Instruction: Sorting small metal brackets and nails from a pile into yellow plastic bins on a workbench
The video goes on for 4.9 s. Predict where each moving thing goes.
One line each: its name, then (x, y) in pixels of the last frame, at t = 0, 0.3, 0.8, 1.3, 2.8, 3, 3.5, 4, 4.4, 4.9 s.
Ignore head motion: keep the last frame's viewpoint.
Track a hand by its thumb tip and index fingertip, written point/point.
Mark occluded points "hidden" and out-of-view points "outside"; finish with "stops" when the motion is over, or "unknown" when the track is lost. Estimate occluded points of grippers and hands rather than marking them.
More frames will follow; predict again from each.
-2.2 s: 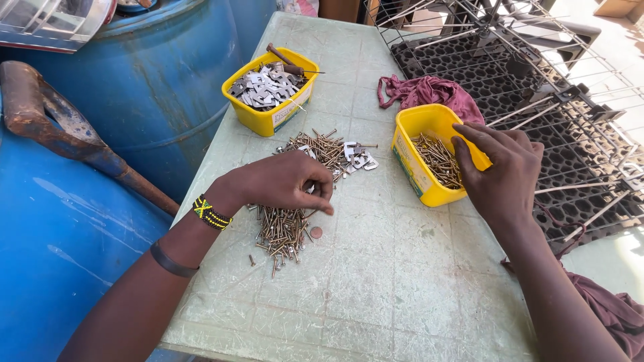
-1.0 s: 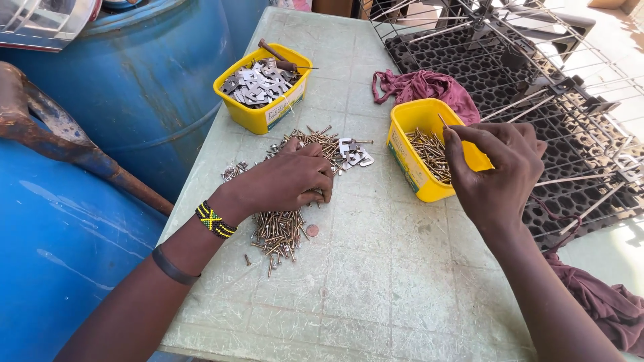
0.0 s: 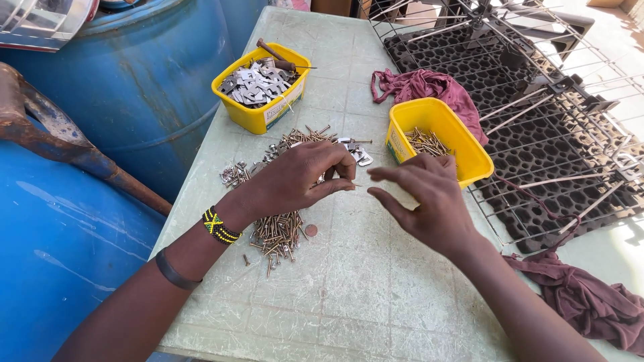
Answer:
brass-colored nail: hidden hidden hidden hidden (358, 187) (360, 192) (360, 196) (366, 188) (367, 173) (375, 222)
left hand: (355, 187)/(349, 176) (357, 190)/(353, 180) (332, 189)/(325, 177) (324, 186)/(323, 171) (350, 191)/(350, 188) (353, 196)/(353, 188) (356, 194)/(357, 187) (360, 192)/(362, 185) (368, 177)/(372, 170) (369, 217)/(373, 198)
right hand: (375, 189)/(371, 173) (367, 194)/(365, 189) (448, 138)/(447, 135) (435, 144)/(434, 134) (366, 196)/(361, 186) (370, 195)/(366, 189) (367, 195)/(364, 194) (368, 191)/(368, 184) (360, 200)/(368, 167) (363, 204)/(352, 191)

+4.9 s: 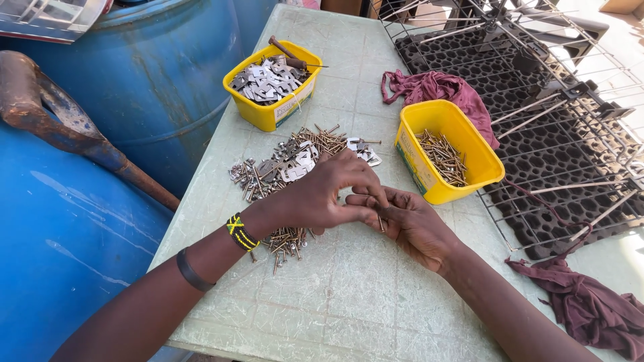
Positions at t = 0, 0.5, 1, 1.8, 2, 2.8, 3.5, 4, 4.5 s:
brass-colored nail: (381, 223) (374, 203) (367, 180) (392, 165) (409, 159) hidden hidden hidden hidden
brass-colored nail: hidden hidden hidden hidden hidden hidden (358, 207) (370, 194) hidden
left hand: (376, 218)/(381, 200) (385, 219)/(385, 222) (372, 173)/(375, 165) (361, 152)/(367, 157) (346, 169)/(348, 170) (328, 243)/(323, 228) (359, 208)/(359, 198) (371, 196)/(379, 181) (354, 152)/(360, 146)
right hand: (370, 205)/(359, 192) (378, 200)/(371, 180) (445, 143)/(445, 126) (396, 172)/(392, 164) (414, 167)/(412, 161) (375, 213)/(357, 220) (360, 212)/(365, 195) (379, 193)/(377, 186) (376, 196)/(371, 201)

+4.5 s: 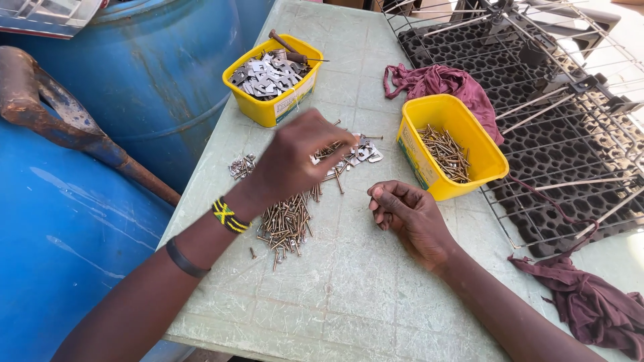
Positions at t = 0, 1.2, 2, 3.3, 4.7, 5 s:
brass-colored nail: hidden (356, 228) (363, 209) (358, 199) hidden hidden
brass-colored nail: hidden hidden hidden hidden (360, 163) (377, 175)
left hand: (353, 147)/(359, 142) (331, 159)/(335, 157) (339, 156)/(342, 151) (352, 173)/(358, 165) (354, 165)/(358, 159) (365, 182)/(368, 178)
right hand: (375, 192)/(371, 197) (351, 217)/(349, 218) (370, 199)/(363, 197) (360, 207)/(364, 198) (455, 159)/(451, 161) (393, 194)/(392, 179)

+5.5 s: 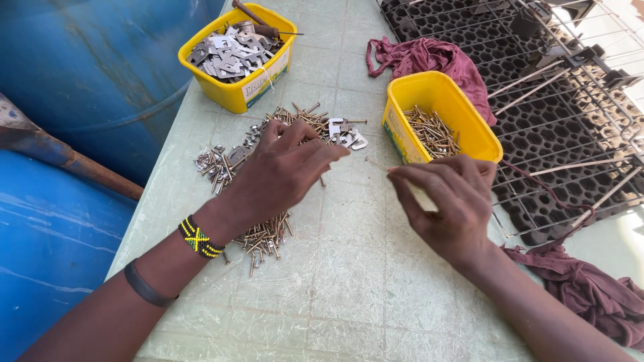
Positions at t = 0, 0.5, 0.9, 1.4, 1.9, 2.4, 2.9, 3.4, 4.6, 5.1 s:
brass-colored nail: (378, 167) (448, 114) (444, 117) hidden hidden hidden hidden hidden hidden hidden
brass-colored nail: hidden hidden hidden hidden (360, 180) (393, 162) (422, 147) (404, 162) hidden hidden
flat slotted metal bracket: hidden hidden hidden hidden hidden hidden (276, 157) (289, 131) (373, 190) hidden
left hand: (330, 162)/(343, 157) (311, 170)/(318, 176) (336, 161)/(331, 162) (330, 147)/(323, 141) (357, 188)/(353, 167) (305, 144)/(304, 133) (295, 165)/(288, 152) (301, 118)/(293, 111) (365, 205)/(372, 204) (232, 43)/(242, 42)
right hand: (398, 174)/(395, 170) (462, 125)/(468, 124) (461, 129)/(462, 127) (458, 132)/(455, 128) (375, 193)/(383, 174) (423, 147)/(425, 149) (426, 149)/(424, 147) (410, 164)/(410, 161) (371, 209)/(378, 172) (356, 216)/(347, 192)

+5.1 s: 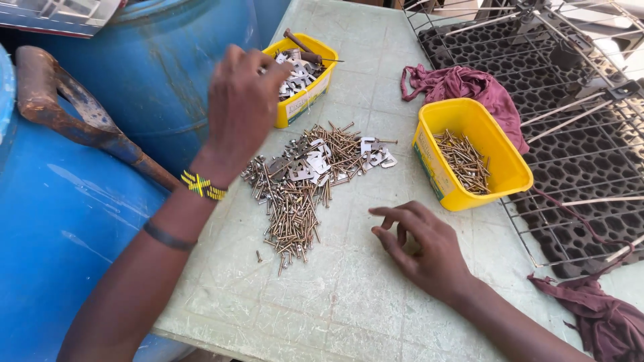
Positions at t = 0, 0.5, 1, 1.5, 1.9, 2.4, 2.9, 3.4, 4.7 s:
flat slotted metal bracket: hidden hidden (311, 171) (366, 206) (379, 175) hidden hidden hidden hidden
left hand: (281, 70)/(290, 69) (279, 101)/(286, 99) (310, 180)/(305, 171) (369, 215)/(395, 183) (374, 185)/(379, 159) (289, 83)/(293, 73) (318, 156)/(321, 153) (330, 186)/(324, 178) (292, 92)/(282, 55)
right hand: (379, 230)/(373, 206) (378, 231)/(372, 221) (379, 232)/(372, 223) (372, 222)/(379, 197) (378, 190)/(386, 186) (365, 171)/(356, 169) (357, 172)/(350, 169) (355, 176)/(349, 173) (368, 167)/(351, 176)

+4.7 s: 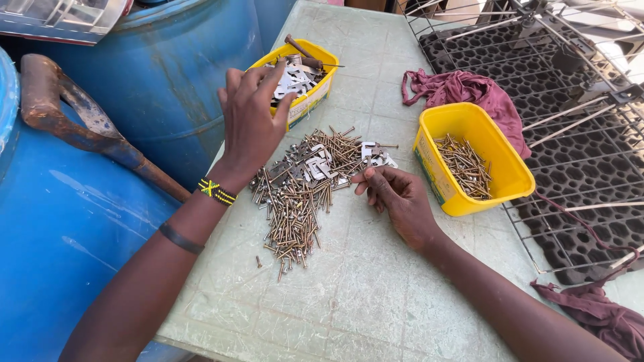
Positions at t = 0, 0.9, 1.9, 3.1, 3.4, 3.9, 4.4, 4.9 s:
brass-colored nail: hidden hidden hidden hidden hidden (351, 169) (366, 189) hidden
left hand: (292, 97)/(283, 61) (331, 192)/(332, 185) (341, 205)/(340, 198) (336, 202)/(338, 204) (344, 195)/(341, 194) (350, 166)/(355, 159) (365, 185)/(367, 179) (346, 195)/(347, 188)
right hand: (368, 172)/(352, 181) (349, 189)/(347, 192) (352, 193)/(351, 185) (476, 136)/(481, 124) (464, 125)/(463, 124) (361, 202)/(358, 191) (367, 197)/(369, 193) (438, 139)/(443, 133)

